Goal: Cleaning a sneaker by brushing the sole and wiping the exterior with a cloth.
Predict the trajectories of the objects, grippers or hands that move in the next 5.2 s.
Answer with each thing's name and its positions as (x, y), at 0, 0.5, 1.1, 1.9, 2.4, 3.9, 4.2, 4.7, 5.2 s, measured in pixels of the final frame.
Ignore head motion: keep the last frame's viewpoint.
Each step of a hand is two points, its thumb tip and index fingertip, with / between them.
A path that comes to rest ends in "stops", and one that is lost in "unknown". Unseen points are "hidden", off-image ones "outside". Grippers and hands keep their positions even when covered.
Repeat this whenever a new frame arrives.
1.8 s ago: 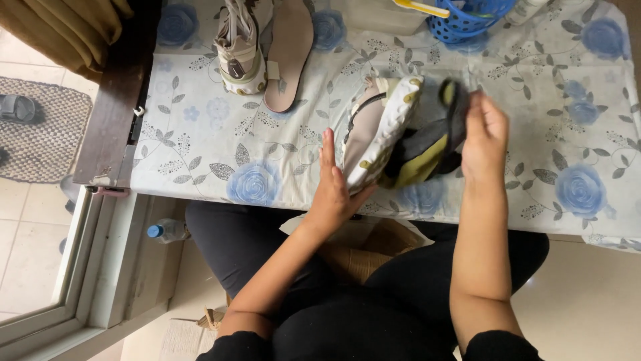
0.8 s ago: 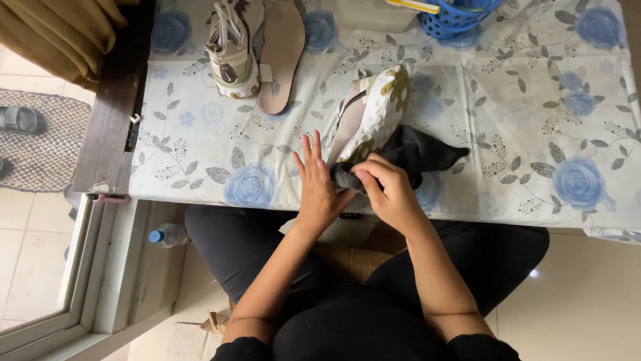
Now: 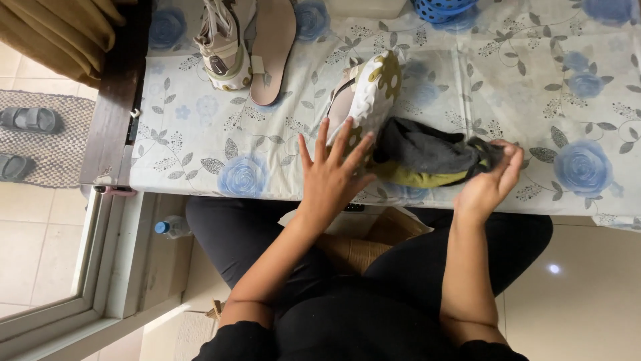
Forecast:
beige sneaker with white and olive sole: (362, 110) (342, 100) (350, 111) (360, 134) (335, 52) (347, 140) (368, 149) (379, 126) (371, 134)
green and dark grey cloth: (429, 155) (416, 156) (407, 137) (402, 150) (408, 154) (391, 172) (396, 97) (332, 170) (378, 129)
left hand: (373, 178)/(373, 134) (342, 177)/(328, 117) (336, 184)/(318, 131) (346, 209)/(339, 149) (290, 115)/(347, 122) (314, 194)/(272, 136) (358, 199)/(310, 159) (336, 179)/(300, 164) (348, 195)/(303, 157)
right hand: (511, 148)/(494, 150) (429, 161)/(461, 136) (344, 145)/(343, 140) (400, 87)/(394, 83) (455, 144)/(450, 134) (408, 172)/(428, 155) (411, 89)/(428, 67) (315, 197)/(315, 177) (381, 166)/(378, 153)

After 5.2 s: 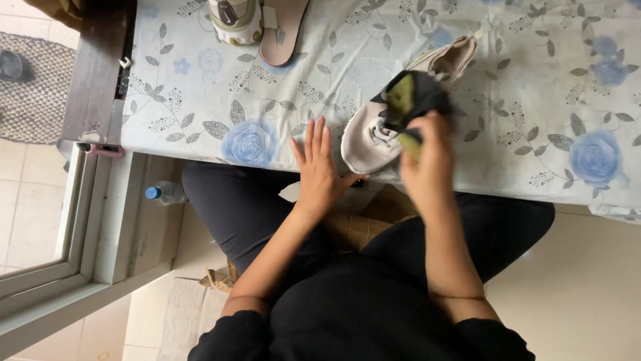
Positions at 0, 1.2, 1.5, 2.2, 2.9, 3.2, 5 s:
beige sneaker with white and olive sole: (401, 108) (364, 94) (396, 82) (394, 85) (393, 75) (393, 67) (398, 69)
green and dark grey cloth: (414, 103) (482, 98) (408, 19) outside (482, 34) (435, 74) (436, 92)
left hand: (367, 172)/(326, 129) (392, 162)/(333, 75) (418, 115)/(387, 36) (423, 155)/(359, 92) (416, 153)/(389, 111) (409, 151)/(386, 99) (408, 146)/(383, 99)
right hand: (411, 144)/(411, 130) (510, 102)/(538, 81) (403, 22)/(412, 7) (402, 19)/outside (526, 35)/(539, 13) (415, 114)/(425, 76) unknown

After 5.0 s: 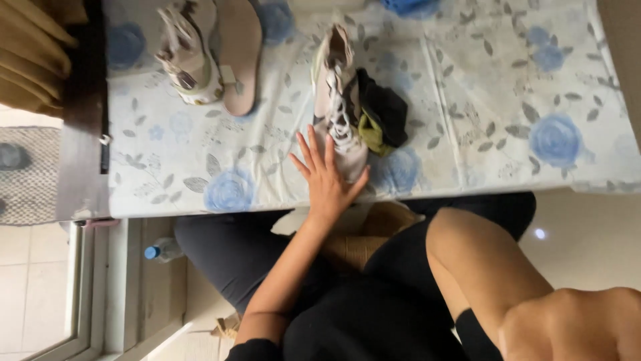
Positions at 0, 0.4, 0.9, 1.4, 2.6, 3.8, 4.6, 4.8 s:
beige sneaker with white and olive sole: (339, 100) (334, 100) (335, 99) (331, 101) (334, 101) (331, 91) (329, 98) (333, 129)
green and dark grey cloth: (380, 112) (380, 112) (382, 97) (333, 69) (359, 53) (347, 151) (407, 116) (313, 73)
left hand: (368, 166)/(329, 131) (365, 167)/(325, 127) (361, 170)/(314, 125) (364, 169)/(297, 136) (366, 173)/(339, 130) (355, 184)/(298, 129) (359, 173)/(325, 130) (361, 167)/(324, 131)

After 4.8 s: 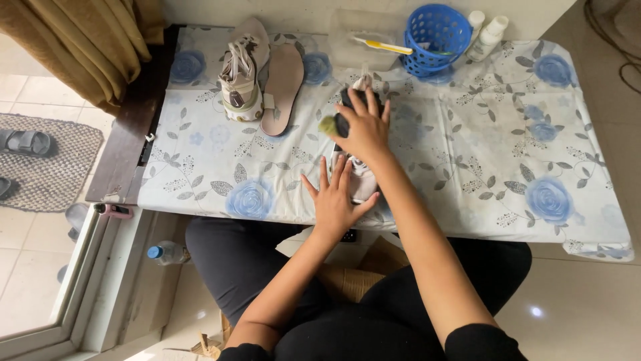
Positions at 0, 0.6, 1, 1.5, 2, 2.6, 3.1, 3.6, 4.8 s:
beige sneaker with white and olive sole: (358, 160) (359, 126) (356, 136) (362, 130) (358, 149) (356, 128) (360, 127) (358, 110) (359, 129)
green and dark grey cloth: (349, 112) (349, 165) (387, 108) (367, 211) (364, 91) (360, 180) (363, 166) (356, 123) (360, 157)
left hand: (377, 196)/(350, 161) (377, 201)/(337, 168) (377, 197)/(350, 157) (359, 200)/(337, 159) (377, 199)/(349, 158) (372, 208)/(332, 158) (364, 198)/(335, 157) (376, 207)/(346, 157) (376, 204)/(348, 162)
right hand: (336, 131)/(342, 105) (330, 182)/(344, 176) (362, 125)/(381, 106) (360, 205)/(364, 192) (336, 104)/(345, 97) (353, 185)/(360, 186) (345, 186)/(358, 179) (347, 148)/(361, 117) (367, 173)/(376, 156)

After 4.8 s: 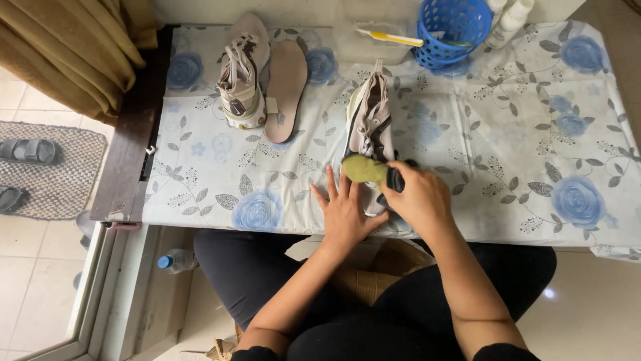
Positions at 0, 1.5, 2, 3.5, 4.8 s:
beige sneaker with white and olive sole: (369, 135) (372, 142) (370, 147) (386, 135) (382, 133)
green and dark grey cloth: (373, 171) (462, 159) stops
left hand: (390, 216)/(358, 171) (320, 211)/(310, 165) (364, 215)/(365, 204) (377, 139)/(348, 95) (382, 136)/(359, 94)
right hand: (380, 183)/(389, 163) (413, 173)/(411, 152) (390, 91)/(367, 87) (460, 159)/(456, 149) (432, 182)/(408, 169)

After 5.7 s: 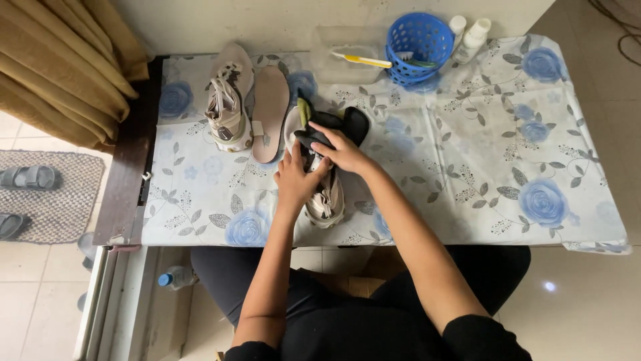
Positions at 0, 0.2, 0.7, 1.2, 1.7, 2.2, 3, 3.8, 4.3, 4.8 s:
beige sneaker with white and olive sole: (319, 175) (319, 181) (316, 169) (315, 170) (357, 168) (443, 163) (507, 140) (500, 144) stops
green and dark grey cloth: (330, 125) (334, 134) (354, 237) (400, 176) (400, 176) (400, 176) (400, 176) (400, 176) (400, 176) (390, 187)
beige insole: (268, 113) (268, 113) (268, 113) (268, 113) (268, 113) (268, 113) (268, 113) (270, 107) (278, 122) (314, 141)
left hand: (330, 160)/(298, 141) (329, 159)/(300, 139) (324, 156)/(294, 140) (309, 179)/(300, 161) (346, 192)/(341, 163) (445, 191)/(432, 156) (514, 153)/(501, 125) (281, 155)/(269, 137) (291, 161)/(289, 151) (391, 167)/(384, 131)
right hand: (311, 145)/(308, 123) (326, 156)/(324, 140) (350, 233)/(342, 217) (369, 190)/(377, 165) (378, 191)/(377, 196) (479, 185)/(471, 190) (538, 144)/(536, 143) (352, 142)/(345, 134) (355, 164)/(378, 144) (420, 181)/(412, 175)

